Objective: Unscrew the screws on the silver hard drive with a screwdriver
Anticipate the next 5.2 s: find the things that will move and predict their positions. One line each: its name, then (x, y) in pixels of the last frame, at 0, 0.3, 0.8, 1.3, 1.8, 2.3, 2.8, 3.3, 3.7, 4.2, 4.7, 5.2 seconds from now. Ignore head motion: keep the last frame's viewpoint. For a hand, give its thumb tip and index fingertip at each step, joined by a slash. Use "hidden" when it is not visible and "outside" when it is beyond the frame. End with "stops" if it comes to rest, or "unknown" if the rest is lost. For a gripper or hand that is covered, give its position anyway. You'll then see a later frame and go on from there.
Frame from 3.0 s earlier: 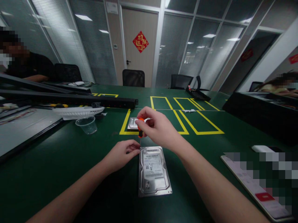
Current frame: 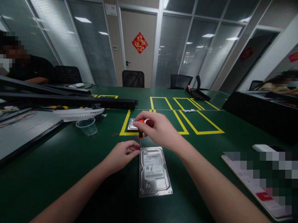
right hand: (134, 123)/(136, 126) (140, 120)/(136, 123) (135, 122)/(137, 125) (135, 121)/(136, 125) (135, 125)/(141, 125) (137, 123)/(137, 125) (138, 122)/(133, 124) (135, 124)/(137, 124) (136, 125)/(137, 126) (139, 121)/(132, 123) (136, 122)/(134, 126) (134, 126)/(135, 125)

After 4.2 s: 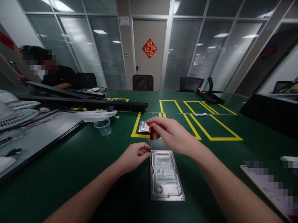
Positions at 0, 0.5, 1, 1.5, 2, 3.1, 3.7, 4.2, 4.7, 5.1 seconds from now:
right hand: (152, 124)/(145, 126) (149, 125)/(147, 129) (147, 129)/(148, 127) (147, 130)/(151, 127) (149, 127)/(153, 129) (149, 127)/(153, 127) (147, 128)/(154, 128) (151, 125)/(149, 127) (153, 124)/(145, 125) (149, 128)/(149, 127)

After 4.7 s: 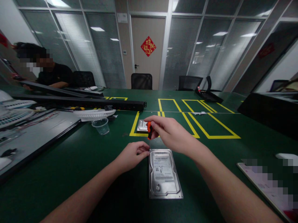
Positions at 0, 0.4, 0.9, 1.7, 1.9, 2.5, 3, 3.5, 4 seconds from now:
right hand: (151, 123)/(143, 124) (147, 127)/(148, 126) (149, 125)/(153, 127) (151, 123)/(153, 123) (148, 124)/(151, 128) (150, 124)/(150, 124) (148, 128)/(154, 129) (149, 125)/(151, 129) (146, 127)/(147, 128)

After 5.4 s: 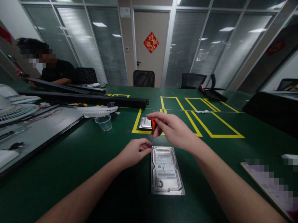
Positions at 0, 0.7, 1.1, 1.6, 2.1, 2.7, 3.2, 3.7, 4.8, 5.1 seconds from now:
right hand: (155, 119)/(145, 119) (152, 120)/(151, 123) (153, 120)/(147, 124) (150, 123)/(152, 124) (149, 124)/(154, 123) (149, 125)/(155, 122) (148, 123)/(154, 123) (155, 119)/(149, 121) (155, 118)/(147, 122) (151, 125)/(154, 124)

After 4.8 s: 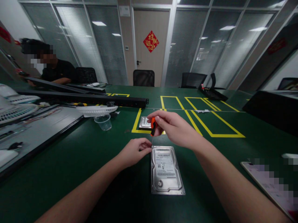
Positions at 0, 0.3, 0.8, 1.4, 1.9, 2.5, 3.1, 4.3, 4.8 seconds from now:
right hand: (154, 118)/(147, 121) (151, 124)/(154, 123) (151, 121)/(151, 124) (153, 119)/(148, 122) (153, 119)/(146, 123) (154, 118)/(146, 122) (154, 118)/(145, 121) (153, 118)/(146, 122) (151, 120)/(149, 123)

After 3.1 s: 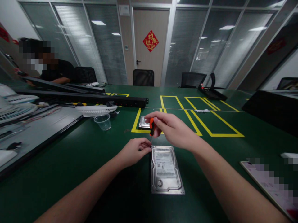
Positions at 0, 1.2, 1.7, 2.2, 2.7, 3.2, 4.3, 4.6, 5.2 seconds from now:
right hand: (154, 118)/(144, 121) (153, 118)/(146, 122) (151, 120)/(149, 123) (149, 123)/(148, 122) (149, 121)/(151, 120) (148, 122)/(153, 121) (150, 121)/(150, 122) (150, 120)/(149, 124) (151, 119)/(148, 123)

